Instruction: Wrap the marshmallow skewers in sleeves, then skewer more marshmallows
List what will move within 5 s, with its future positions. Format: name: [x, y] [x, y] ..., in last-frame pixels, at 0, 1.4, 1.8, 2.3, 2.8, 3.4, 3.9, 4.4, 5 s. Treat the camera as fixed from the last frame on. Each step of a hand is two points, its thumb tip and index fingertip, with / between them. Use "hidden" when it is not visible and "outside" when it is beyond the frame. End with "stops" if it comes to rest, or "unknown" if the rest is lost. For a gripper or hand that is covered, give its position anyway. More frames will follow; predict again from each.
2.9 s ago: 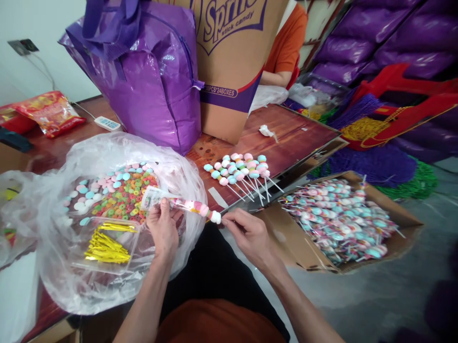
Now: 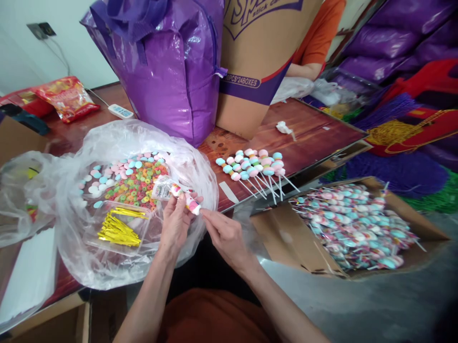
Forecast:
pink and white marshmallow skewer: [186, 200] [185, 202] [174, 201] [134, 211] [44, 251] [74, 225] [127, 207] [138, 201] [164, 201]
clear printed candy sleeve: [182, 196] [182, 200] [170, 198] [130, 209] [41, 249] [72, 221] [127, 202] [139, 197] [165, 197]
gold twist tie: hidden hidden hidden hidden hidden [112, 218] [126, 225] [139, 218] [160, 219]
left hand: [186, 193]/[187, 192] [190, 199]/[192, 202] [183, 204]/[185, 200] [153, 218]/[163, 213] [67, 257]/[74, 259] [82, 241]/[88, 247] [124, 227]/[124, 229] [133, 217]/[136, 224] [154, 214]/[156, 220]
right hand: [206, 218]/[195, 211] [202, 217]/[191, 210] [199, 221]/[201, 235] [163, 221]/[166, 231] [129, 231]/[130, 232] [127, 222]/[123, 227] [129, 225]/[131, 233] [145, 218]/[149, 224] [167, 215]/[170, 220]

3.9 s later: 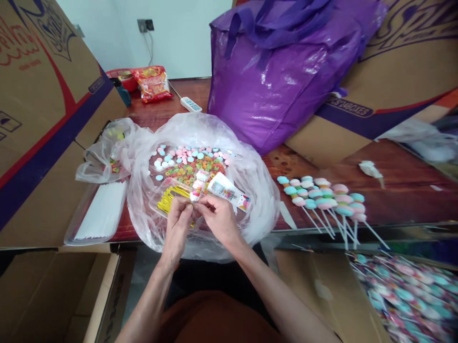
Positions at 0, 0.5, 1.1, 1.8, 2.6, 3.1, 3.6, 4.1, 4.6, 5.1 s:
pink and white marshmallow skewer: [198, 188] [214, 187] [241, 196] [247, 196] [265, 193] [300, 203] hidden hidden hidden hidden
clear printed candy sleeve: [200, 184] [215, 183] [243, 193] [249, 193] [268, 188] [299, 198] hidden hidden hidden hidden
gold twist tie: [193, 203] [210, 202] [234, 212] [238, 211] [255, 212] [312, 245] hidden hidden hidden hidden
clear printed candy sleeve: hidden hidden hidden hidden hidden hidden [233, 189] [243, 190] [256, 198] [267, 208]
left hand: [194, 205]/[190, 206] [211, 199]/[204, 206] [239, 205]/[228, 211] [243, 210]/[239, 213] [258, 202]/[254, 207] [313, 238]/[296, 228] [242, 192]/[237, 189] [243, 190]/[238, 193] [258, 201]/[252, 204] [265, 200]/[249, 204]
right hand: [196, 204]/[195, 212] [215, 205]/[215, 211] [239, 210]/[240, 216] [241, 210]/[245, 218] [263, 213]/[253, 219] [333, 242]/[312, 243] outside [307, 225]/[300, 216] [272, 205]/[271, 215] [290, 211]/[285, 231]

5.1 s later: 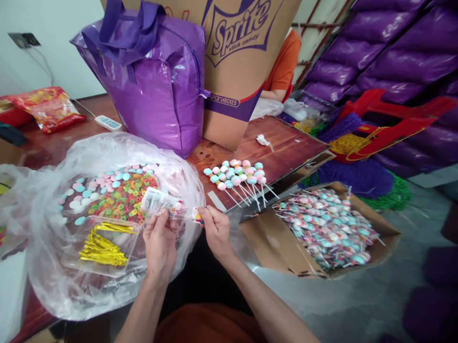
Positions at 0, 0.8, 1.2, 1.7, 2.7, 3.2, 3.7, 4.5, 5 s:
blue-topped marshmallow skewer: [216, 180] [215, 184] [214, 204] [208, 217] [164, 204] [152, 211] [75, 240] [72, 235] [141, 208]
clear printed candy sleeve: [181, 213] [172, 199] [172, 201] [181, 208] [161, 202] [147, 209] [67, 237] [64, 233] [139, 205]
gold twist tie: hidden hidden hidden hidden hidden hidden hidden [97, 237] [136, 231]
left hand: [173, 209]/[166, 216] [155, 201]/[159, 205] [156, 197]/[160, 204] [166, 199]/[166, 208] [175, 208]/[174, 210] [167, 218]/[172, 215] [65, 266]/[78, 271] [71, 255]/[73, 255] [135, 233]/[135, 232]
right hand: [200, 207]/[205, 224] [231, 194]/[227, 198] [238, 215]/[235, 219] [234, 221]/[229, 226] [193, 227]/[189, 237] [171, 234]/[171, 243] [99, 264]/[105, 276] [109, 239]/[110, 246] [140, 227]/[146, 234]

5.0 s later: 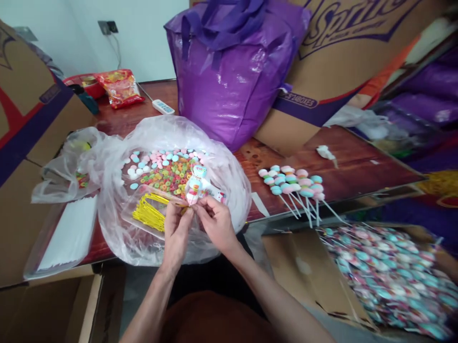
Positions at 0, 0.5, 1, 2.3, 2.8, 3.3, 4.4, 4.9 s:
blue-topped marshmallow skewer: [195, 188] [221, 189] [230, 191] [244, 197] hidden hidden hidden hidden
clear printed candy sleeve: [196, 184] [222, 186] [233, 188] [242, 192] hidden hidden hidden hidden
gold twist tie: [190, 207] [216, 213] [220, 209] [259, 228] hidden hidden hidden hidden
clear printed candy sleeve: hidden hidden hidden hidden hidden [227, 191] [244, 205] [225, 191]
left hand: [191, 208]/[188, 207] [219, 210]/[211, 216] [226, 207]/[223, 206] [267, 229]/[260, 224] unknown
right hand: [194, 205]/[197, 213] [222, 208]/[224, 217] [223, 206]/[226, 213] [266, 234]/[255, 242] outside/[443, 277] [295, 231]/[292, 224] [269, 207]/[270, 228] [298, 193]/[296, 197]

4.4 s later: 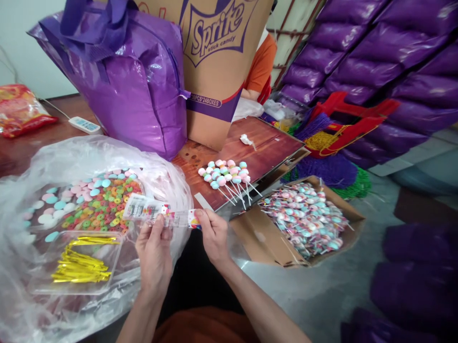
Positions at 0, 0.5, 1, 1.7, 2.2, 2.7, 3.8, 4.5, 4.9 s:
white-topped marshmallow skewer: [208, 178] [209, 178] [194, 211] [180, 224] [179, 224] [174, 225] [170, 227] [161, 228] [162, 226]
clear printed candy sleeve: [174, 218] [158, 208] [153, 211] [157, 220] [157, 218] [155, 220] [149, 222] stops
left hand: [167, 216]/[159, 226] [143, 205]/[145, 213] [135, 208]/[137, 217] [141, 215]/[145, 216] [142, 212]/[144, 217] [145, 212]/[149, 215] [147, 214]/[150, 218] [138, 216]/[145, 214] [150, 216]/[154, 218]
right hand: [198, 211]/[205, 230] [227, 184]/[228, 188] [216, 222]/[212, 228] [205, 231]/[200, 237] [203, 230]/[199, 239] [198, 233]/[193, 241] [191, 237]/[187, 245] [178, 241]/[174, 250] [178, 238]/[174, 245]

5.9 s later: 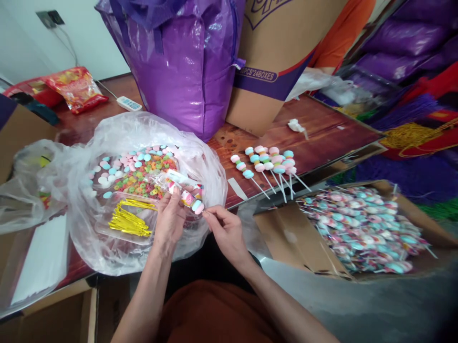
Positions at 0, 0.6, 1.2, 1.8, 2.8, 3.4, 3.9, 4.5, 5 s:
white-topped marshmallow skewer: [188, 198] [186, 198] [185, 196] [177, 191] [158, 191] [142, 200] [62, 234] [83, 222] [99, 215]
clear printed candy sleeve: [179, 192] [179, 194] [180, 193] [175, 188] [156, 190] [138, 198] [58, 231] [81, 218] [98, 211]
gold twist tie: hidden hidden hidden hidden hidden hidden hidden [124, 214] [130, 207]
left hand: [178, 186]/[183, 186] [184, 191]/[190, 194] [186, 190]/[192, 193] [196, 197]/[199, 196] [168, 198]/[177, 198] [165, 211]/[175, 204] [77, 248]/[92, 256] [89, 239]/[95, 243] [101, 232]/[101, 237]
right hand: [206, 212]/[204, 219] [202, 212]/[197, 219] [200, 210]/[194, 215] [197, 203]/[188, 202] [187, 216]/[187, 228] [169, 206]/[178, 223] [134, 223]/[132, 227] [139, 215]/[132, 220] [138, 209]/[138, 214]

